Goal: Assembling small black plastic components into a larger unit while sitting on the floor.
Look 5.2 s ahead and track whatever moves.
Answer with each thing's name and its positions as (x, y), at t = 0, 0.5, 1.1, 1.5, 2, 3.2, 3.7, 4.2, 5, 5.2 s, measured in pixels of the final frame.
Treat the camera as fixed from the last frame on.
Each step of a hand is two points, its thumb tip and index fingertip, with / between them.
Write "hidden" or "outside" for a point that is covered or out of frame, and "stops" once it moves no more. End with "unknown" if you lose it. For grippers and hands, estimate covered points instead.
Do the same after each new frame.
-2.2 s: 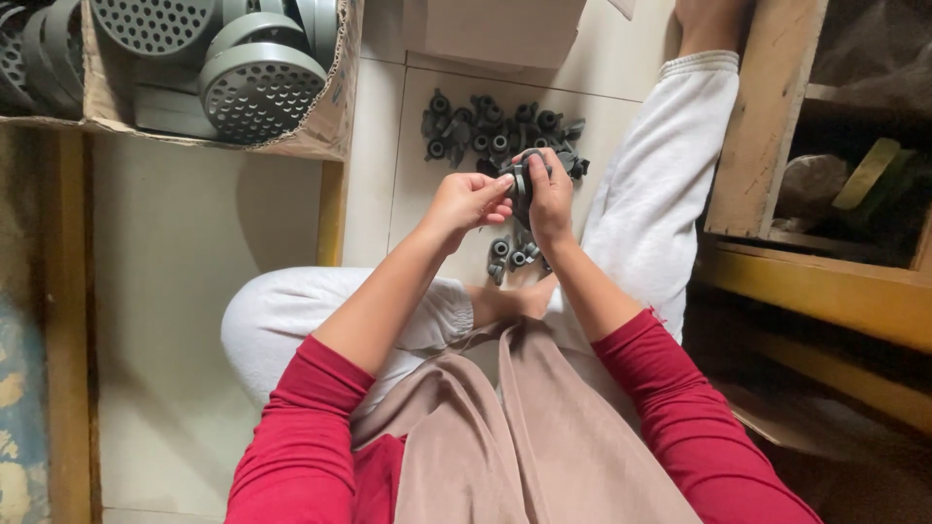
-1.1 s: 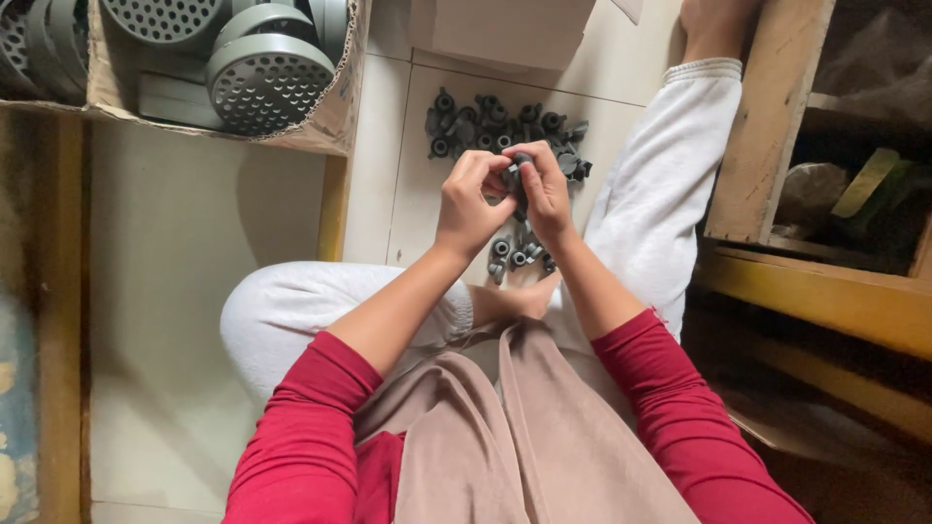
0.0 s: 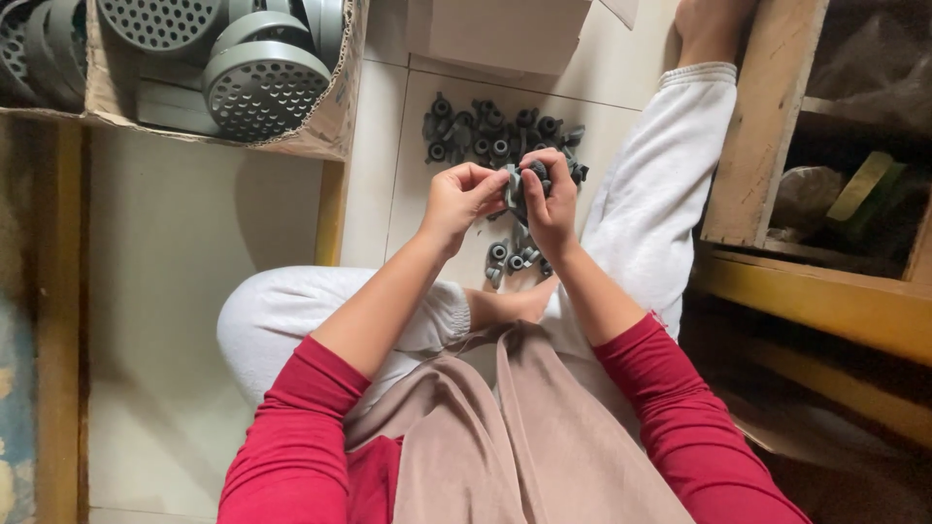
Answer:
dark cloth rag: (533, 183) (524, 185) (534, 188) (528, 210) (526, 195) (538, 86) (528, 67) (535, 186) (523, 186) (533, 182)
small gray plastic valve piece: (513, 183) (503, 178) (522, 188) (519, 181) (504, 169) (543, 14) hidden hidden hidden hidden
small gray plastic valve piece: (494, 274) (494, 274) (494, 274) (494, 274) (494, 274) hidden hidden (490, 198) (510, 165) (513, 172)
left hand: (507, 172)/(503, 178) (504, 166)/(508, 173) (523, 208)/(523, 178) (521, 193)/(522, 173) (508, 180)/(502, 161) (514, 243)/(504, 217) (498, 256)/(506, 251) (497, 233)/(497, 215) (499, 172)/(493, 164) (517, 181)/(506, 165)
right hand: (530, 167)/(524, 162) (512, 182)/(512, 164) (537, 160)/(530, 161) (540, 153)/(522, 165) (547, 151)/(529, 156) (555, 22)/(547, 28) (542, 23)/(536, 4) (550, 186)/(549, 164) (549, 151)/(523, 135) (525, 156)/(526, 147)

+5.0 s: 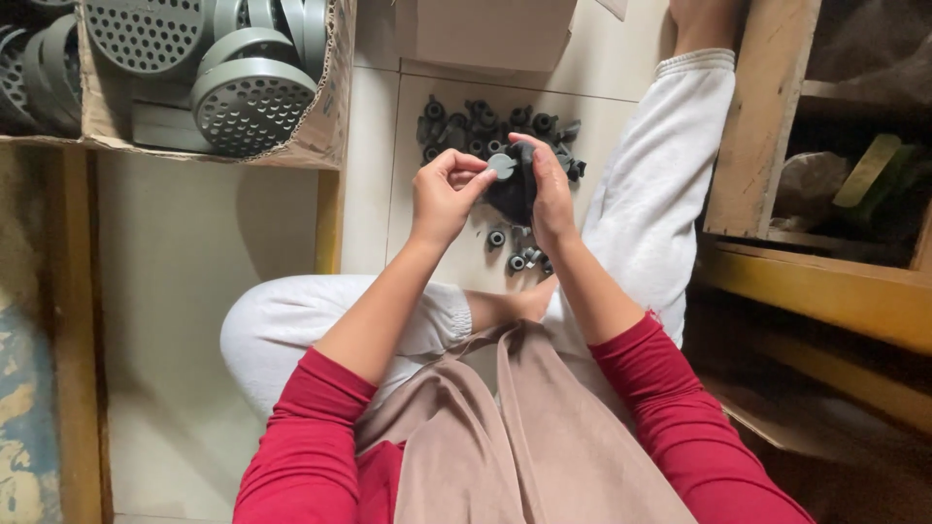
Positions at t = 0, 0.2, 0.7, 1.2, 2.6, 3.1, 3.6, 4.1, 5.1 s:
dark cloth rag: (514, 186) (523, 182) (527, 185) (528, 186) (534, 177) (538, 174) (544, 172) (527, 181) (510, 208)
small gray plastic valve piece: (501, 166) (504, 172) (505, 175) (500, 169) (512, 182) (514, 178) (509, 179) (510, 176) (516, 177)
left hand: (490, 173)/(484, 166) (508, 182)/(497, 166) (513, 182)/(500, 154) (512, 183)/(490, 151) (519, 198)/(511, 168) (512, 179)/(511, 165) (521, 185)/(513, 161) (519, 193)/(500, 158) (509, 182)/(513, 173)
right hand: (538, 150)/(512, 135) (514, 157)/(514, 148) (556, 142)/(541, 141) (551, 142)/(539, 140) (548, 143)/(542, 138) (523, 165)/(527, 155) (571, 142)/(563, 135) (546, 148)/(534, 144) (526, 170)/(509, 157)

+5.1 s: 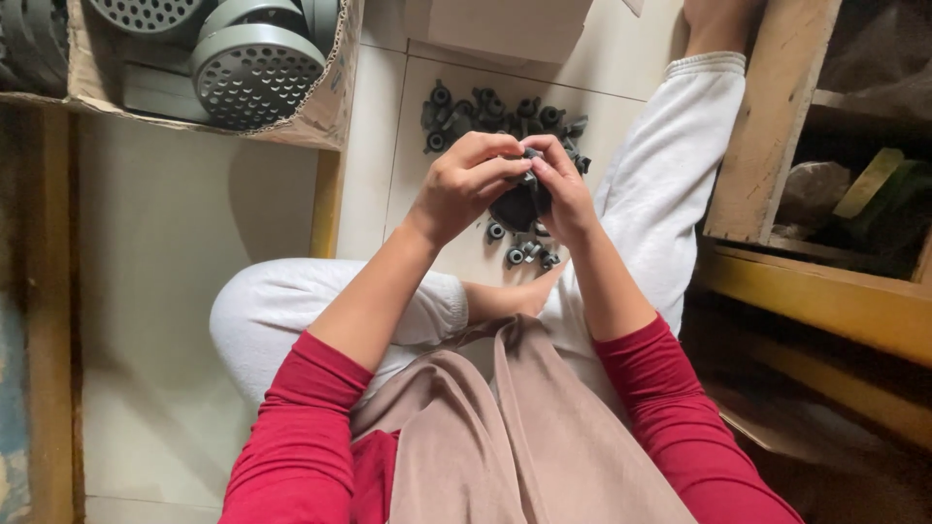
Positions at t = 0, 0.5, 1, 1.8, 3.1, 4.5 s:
dark cloth rag: (518, 201) (518, 196) (513, 189) (532, 246) (553, 182) (539, 197)
small gray plastic valve piece: (529, 169) (510, 162) (494, 179) (508, 206) (519, 169) (519, 163)
left hand: (522, 173)/(528, 165) (518, 185)/(508, 152) (498, 165)/(482, 184) (506, 222)/(520, 187) (518, 179)/(520, 143) (517, 170)/(516, 156)
right hand: (538, 162)/(521, 148) (519, 176)/(518, 157) (487, 192)/(501, 172) (515, 209)/(503, 214) (533, 163)/(541, 161) (526, 175)/(534, 165)

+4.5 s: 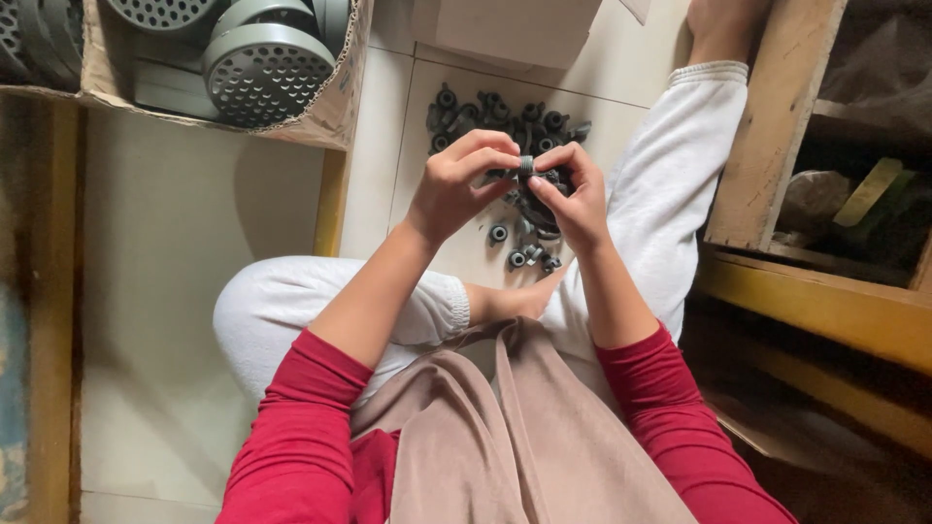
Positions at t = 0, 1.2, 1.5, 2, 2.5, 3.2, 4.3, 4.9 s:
dark cloth rag: (542, 201) (562, 155) (562, 26) (562, 71) (550, 161) (547, 173) (548, 185) (537, 171)
small gray plastic valve piece: (523, 167) (557, 90) hidden hidden hidden hidden hidden hidden
small gray plastic valve piece: (498, 233) (498, 233) (502, 216) (510, 184) (519, 147) (534, 165) (547, 171) (526, 141)
left hand: (521, 174)/(520, 160) (501, 189)/(493, 191) (505, 242)/(507, 224) (503, 233)/(502, 225) (519, 167)/(508, 144) (516, 178)/(512, 161) (536, 191)/(534, 165) (515, 163)/(503, 142)
right hand: (529, 179)/(537, 169) (573, 105)/(571, 109) outside (582, 44)/(588, 17) (573, 153)/(562, 118) (571, 141)/(542, 124) (563, 138)/(539, 138) (527, 164)/(538, 145)

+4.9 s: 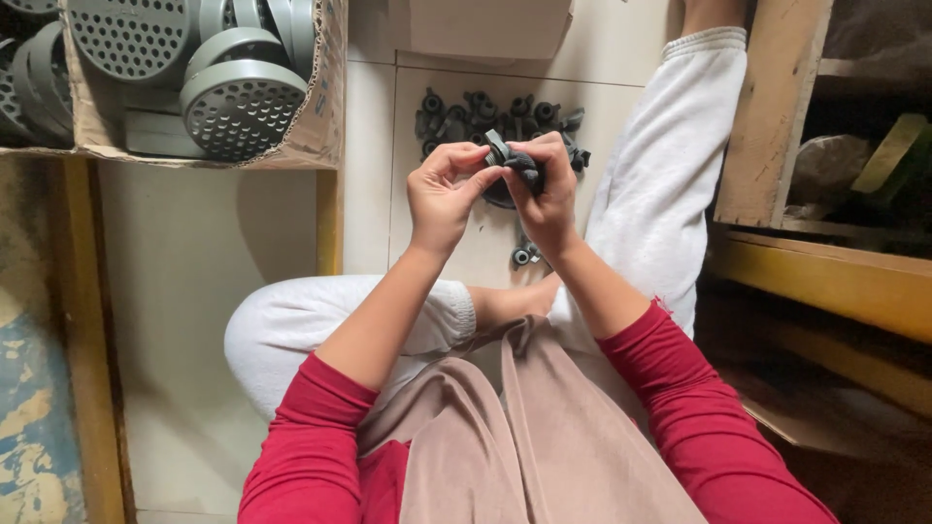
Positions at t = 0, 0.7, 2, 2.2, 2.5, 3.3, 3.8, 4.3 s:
dark cloth rag: (518, 175) (516, 183) (525, 171) (519, 188) (514, 183) (521, 194) stops
small gray plastic valve piece: (498, 148) (499, 144) (501, 153) (511, 153) (502, 155) (498, 169) (497, 156) (501, 172)
left hand: (498, 167)/(484, 147) (499, 163)/(486, 148) (495, 163)/(499, 160) (508, 168)/(502, 147) (501, 167)/(497, 140) (500, 185)/(495, 154) (494, 171)/(496, 137) (497, 184)/(506, 150)
right hand: (507, 168)/(517, 147) (517, 163)/(524, 155) (532, 161)/(525, 151) (540, 150)/(525, 146) (518, 162)/(518, 150) (507, 177)/(515, 164) (535, 146)/(526, 151) (518, 160)/(516, 155)

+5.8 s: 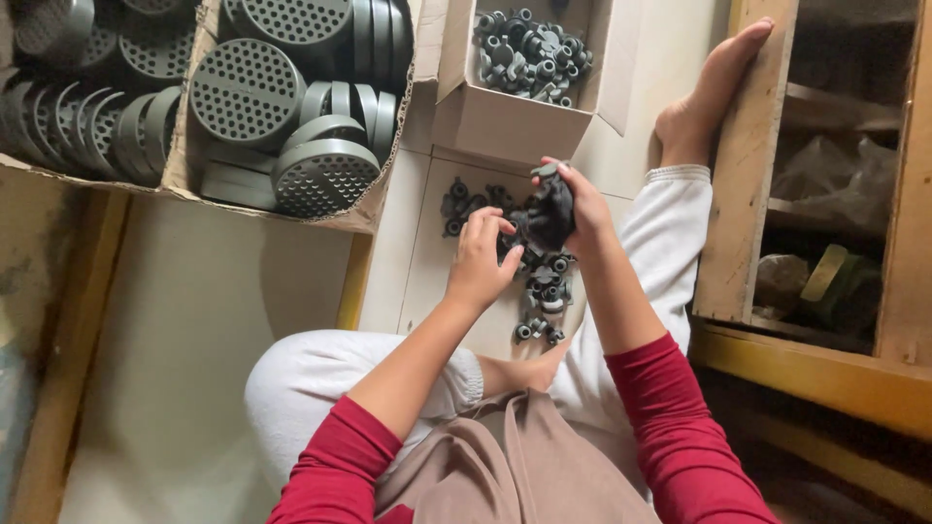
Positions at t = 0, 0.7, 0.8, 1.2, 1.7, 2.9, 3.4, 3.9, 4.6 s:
dark cloth rag: (548, 213) (553, 151) (553, 192) (558, 267) (559, 255) (548, 255) (543, 281) (543, 258) (555, 248)
small gray plastic valve piece: hidden hidden hidden (502, 270) (514, 250) (535, 243) (542, 261) (532, 243) (551, 226)
left hand: (518, 252)/(510, 236) (493, 294)/(495, 298) (494, 295)/(492, 294) (497, 289)/(498, 264) (517, 267)/(509, 240) (542, 261)/(531, 238) (555, 268)/(563, 244) (544, 258)/(524, 203) (535, 248)/(522, 228)
right hand: (558, 166)/(542, 157) (568, 130)/(548, 119) (563, 186)/(555, 166) (562, 256)/(556, 248) (568, 248)/(561, 234) (552, 250)/(542, 239) (552, 234)/(541, 249) (549, 235)/(542, 228) (571, 221)/(570, 217)

